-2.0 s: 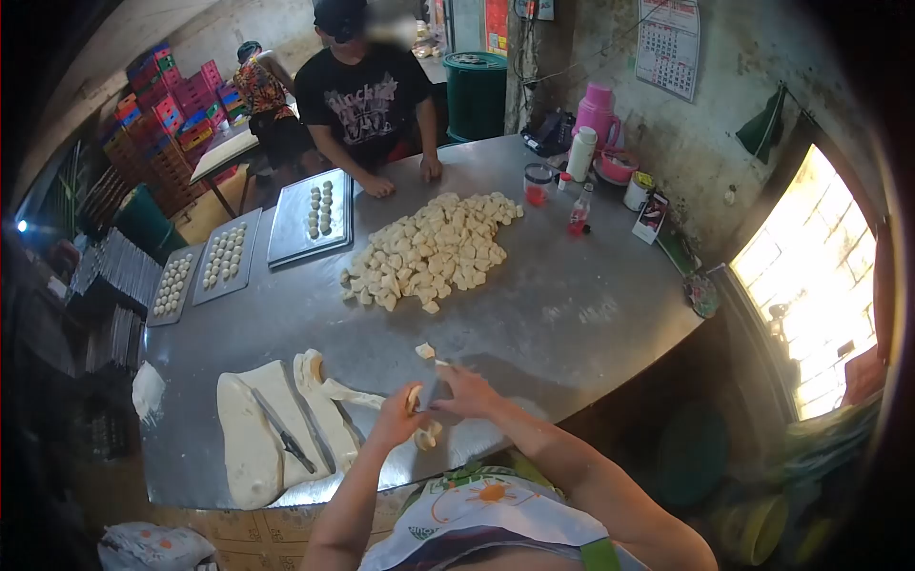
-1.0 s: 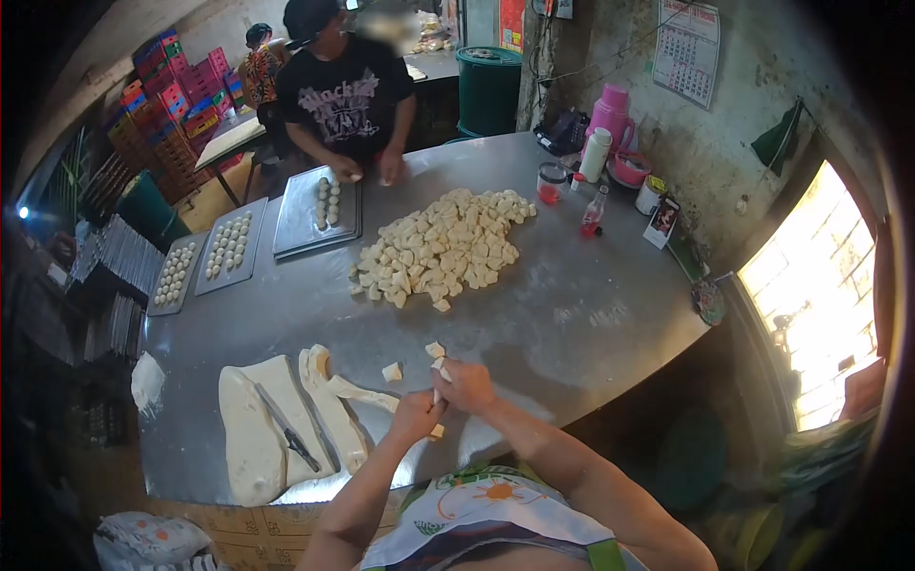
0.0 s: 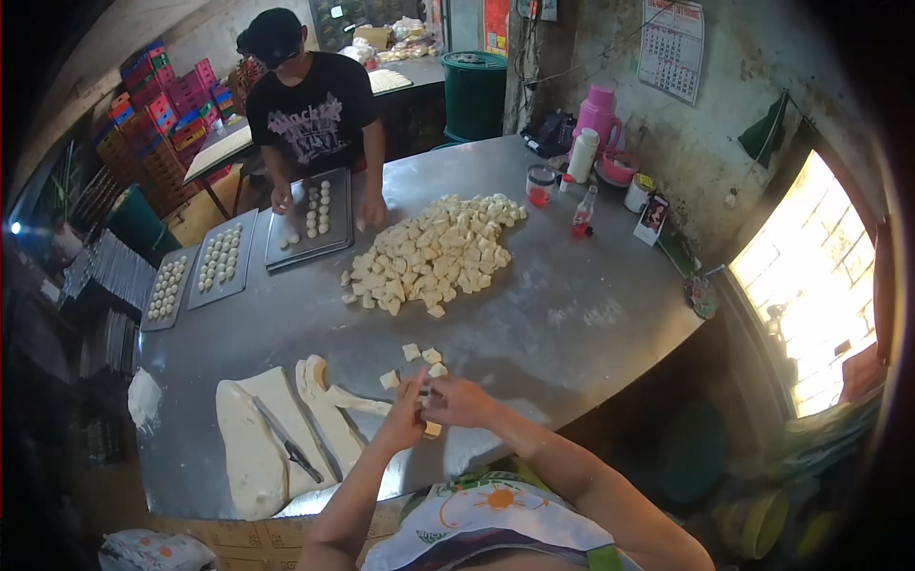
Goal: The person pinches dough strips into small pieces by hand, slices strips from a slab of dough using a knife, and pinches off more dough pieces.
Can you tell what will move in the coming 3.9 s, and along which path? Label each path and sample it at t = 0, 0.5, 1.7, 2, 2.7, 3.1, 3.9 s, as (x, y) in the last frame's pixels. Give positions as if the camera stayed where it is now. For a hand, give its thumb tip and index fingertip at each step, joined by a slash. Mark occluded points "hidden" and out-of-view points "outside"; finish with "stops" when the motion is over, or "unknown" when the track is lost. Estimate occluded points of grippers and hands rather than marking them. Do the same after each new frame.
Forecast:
thin dough strip: (383, 410) (386, 409) (381, 407) (378, 403) (359, 403) (365, 407) (400, 400)
left hand: (418, 392)/(425, 377) (432, 416)/(440, 397) (432, 419)/(441, 400) (410, 389)/(414, 374) (407, 397)/(413, 372) (408, 408)/(414, 382) (402, 397)/(404, 379)
right hand: (428, 403)/(435, 384) (444, 392)/(451, 375) (442, 382)/(451, 377) (413, 416)/(413, 399) (395, 402)/(404, 389) (419, 392)/(423, 373) (396, 415)/(397, 396)

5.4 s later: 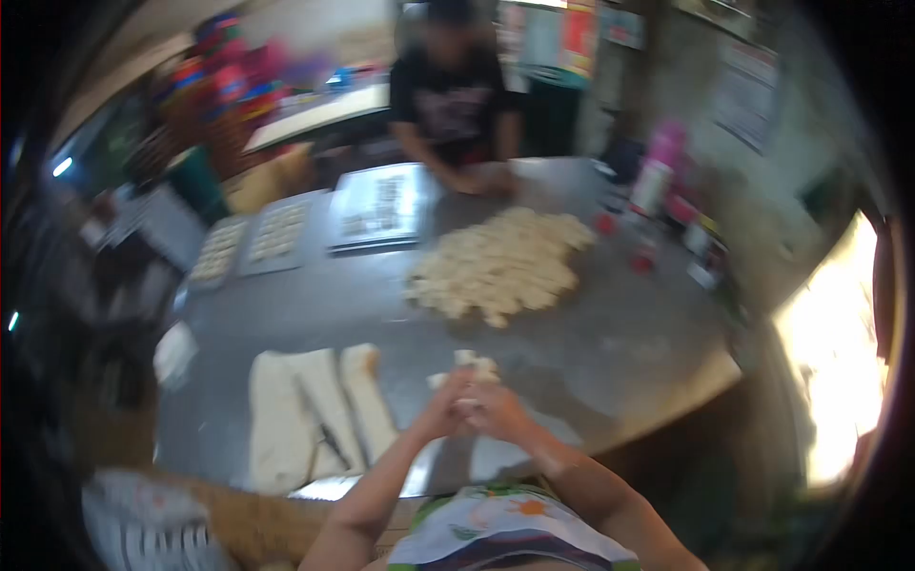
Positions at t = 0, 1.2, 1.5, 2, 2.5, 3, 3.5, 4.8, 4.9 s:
thin dough strip: (466, 405) (438, 381) (453, 406) (479, 414) (469, 394) (475, 404) (470, 408) hidden hidden
handful of small dough pieces: (473, 367) (473, 367) (473, 367) (473, 367) (473, 367) (473, 367) (473, 367) (515, 306) (534, 266)
left hand: (474, 407)/(481, 383) (448, 378)/(441, 353) (429, 360)/(422, 340) (480, 420)/(491, 412) (477, 398)/(482, 384) (482, 396)/(483, 378) (464, 402)/(475, 389) (499, 322)/(507, 299) (525, 285)/(522, 251)
right hand: (458, 414)/(457, 402) (448, 405)/(445, 378) (469, 430)/(467, 399) (487, 397)/(495, 382) (463, 412)/(468, 388) (472, 405)/(477, 384) (481, 390)/(491, 373) (512, 319)/(521, 288) (536, 279)/(548, 249)

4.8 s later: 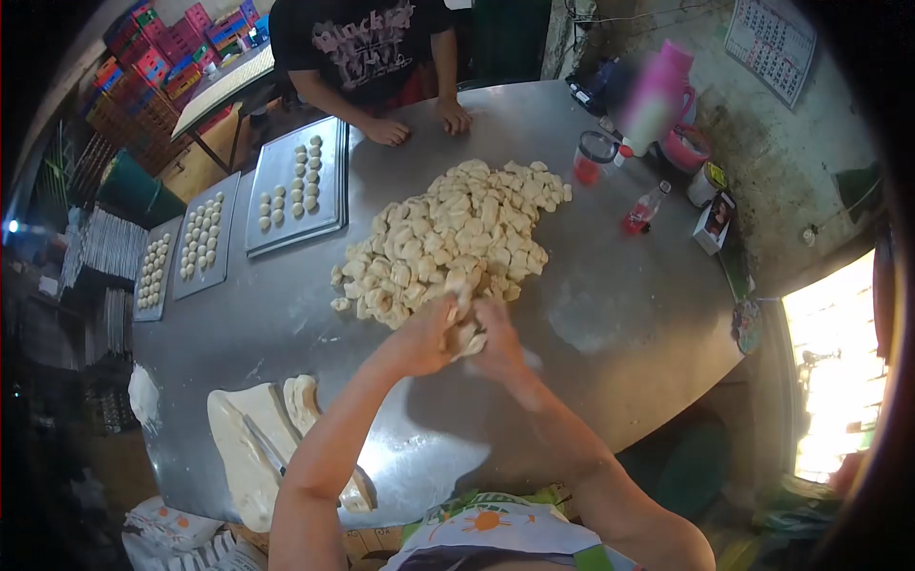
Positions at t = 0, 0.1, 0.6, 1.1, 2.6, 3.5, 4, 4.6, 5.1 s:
handful of small dough pieces: (466, 325) (485, 278) hidden hidden hidden hidden hidden hidden hidden
red soda bottle: (643, 211) (643, 211) (643, 211) (643, 211) (650, 242) hidden hidden hidden (714, 326)
left hand: (445, 354)/(453, 319) (470, 323)/(463, 270) (427, 455)/(417, 436) (347, 469)/(338, 458) (445, 460)/(429, 450) (419, 502)/(410, 488) (416, 507)/(404, 494) (451, 491)/(441, 479) (478, 476)/(460, 462)
right hand: (463, 345)/(472, 303) (491, 292)/(506, 251) (471, 399)/(467, 387) (408, 461)/(408, 448) (633, 245)/(650, 229) unknown

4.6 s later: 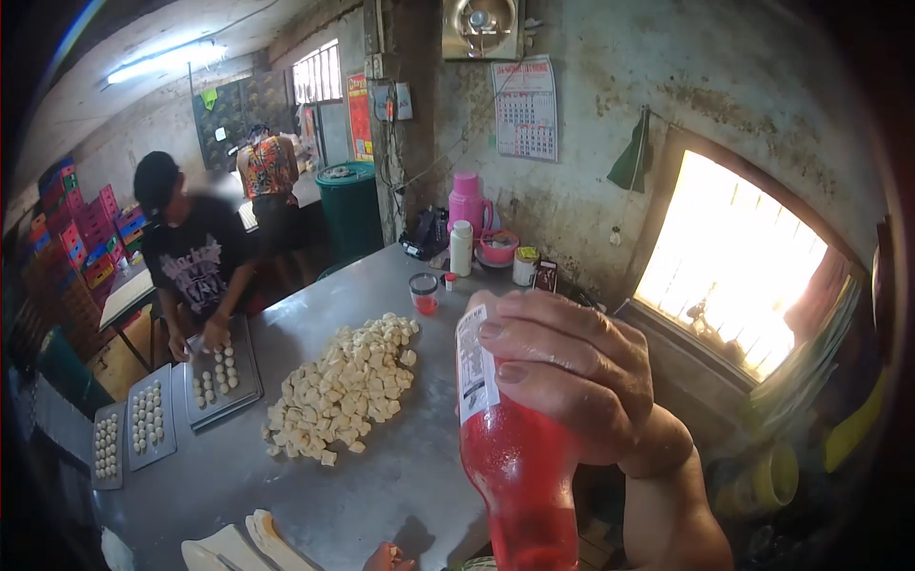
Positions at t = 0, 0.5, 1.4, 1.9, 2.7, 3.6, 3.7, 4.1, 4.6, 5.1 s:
long thick dough strip: (283, 551) (283, 551) (283, 551) (283, 551) (289, 560) outside outside outside (409, 539) (337, 531)
red soda bottle: (513, 435) (496, 337) (471, 312) stops
left hand: (410, 561)/(397, 555) (424, 539)/(405, 535) (413, 532)/(395, 531) (368, 525)/(390, 515) (249, 536)/(246, 529) (263, 570)/(264, 566) outside/(248, 564) outside outside outside/(314, 566)
right hand: (495, 388)/(518, 367) (483, 351)/(487, 324) (470, 341)/(485, 321) (375, 528)/(375, 523) (309, 547)/(310, 538) outside/(391, 559) (399, 569)/(391, 552) outside (448, 481)/(458, 470) (403, 532)/(406, 519)

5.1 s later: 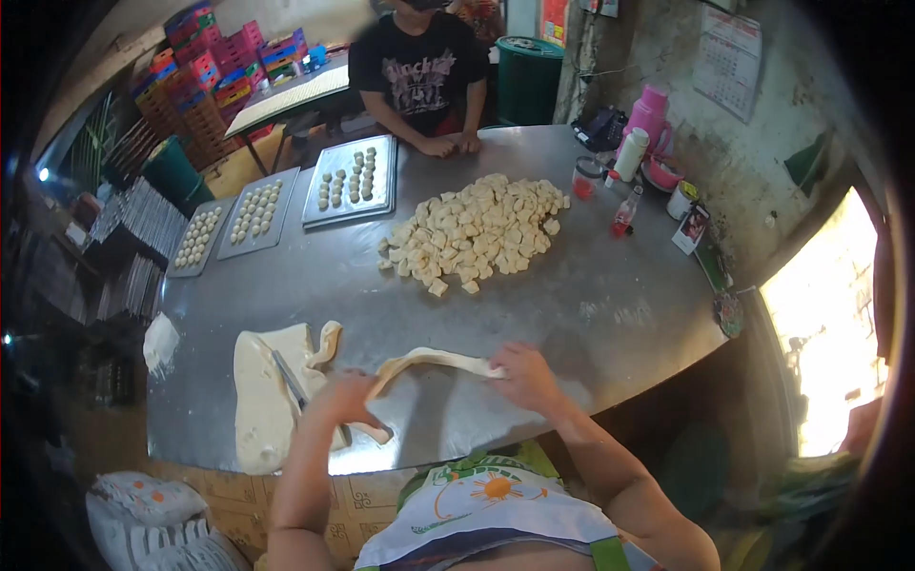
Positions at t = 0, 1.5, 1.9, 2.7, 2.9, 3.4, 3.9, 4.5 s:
long thick dough strip: (422, 355) (383, 388) (383, 388) (379, 384) stops
left hand: (370, 406)/(377, 385) (432, 387)/(433, 369) (438, 405)/(446, 392) (433, 393)/(434, 376) (426, 382)/(427, 363) (427, 380)/(432, 364) (434, 405)/(438, 382) (422, 388)/(430, 372)
right hand: (486, 381)/(497, 369) (436, 383)/(440, 361) (452, 378)/(463, 368) (433, 382)/(439, 366) (413, 399)/(416, 379) (422, 397)/(427, 379) (445, 377)/(448, 364) (442, 376)/(452, 367)

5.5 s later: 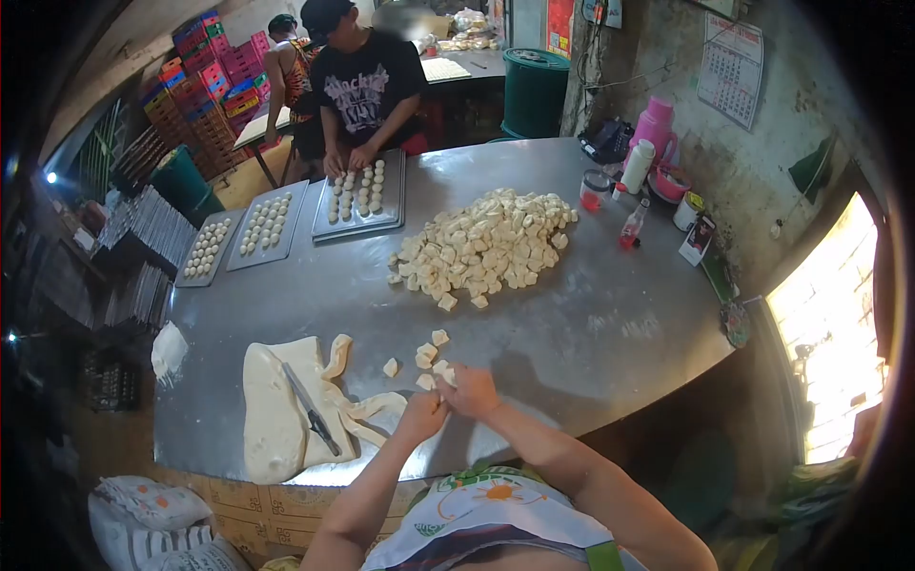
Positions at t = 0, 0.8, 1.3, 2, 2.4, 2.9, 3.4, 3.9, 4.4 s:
long thick dough strip: (389, 403) (373, 418) (384, 419) (377, 419) (374, 434) (374, 436) (365, 433) (369, 435) (360, 431)
left hand: (439, 407)/(442, 381) (434, 411)/(445, 398) (435, 413)/(442, 399) (430, 398)/(434, 383) (429, 404)/(435, 385) (441, 428)/(453, 412) (430, 408)/(440, 395) (427, 394)/(426, 371) (417, 391)/(415, 376)
right hand: (437, 383)/(449, 374) (446, 375)/(455, 364) (428, 391)/(437, 373) (417, 399)/(420, 386) (444, 396)/(449, 384) (450, 388)/(453, 378) (420, 395)/(425, 383) (412, 410)/(414, 389) (415, 404)/(420, 387)

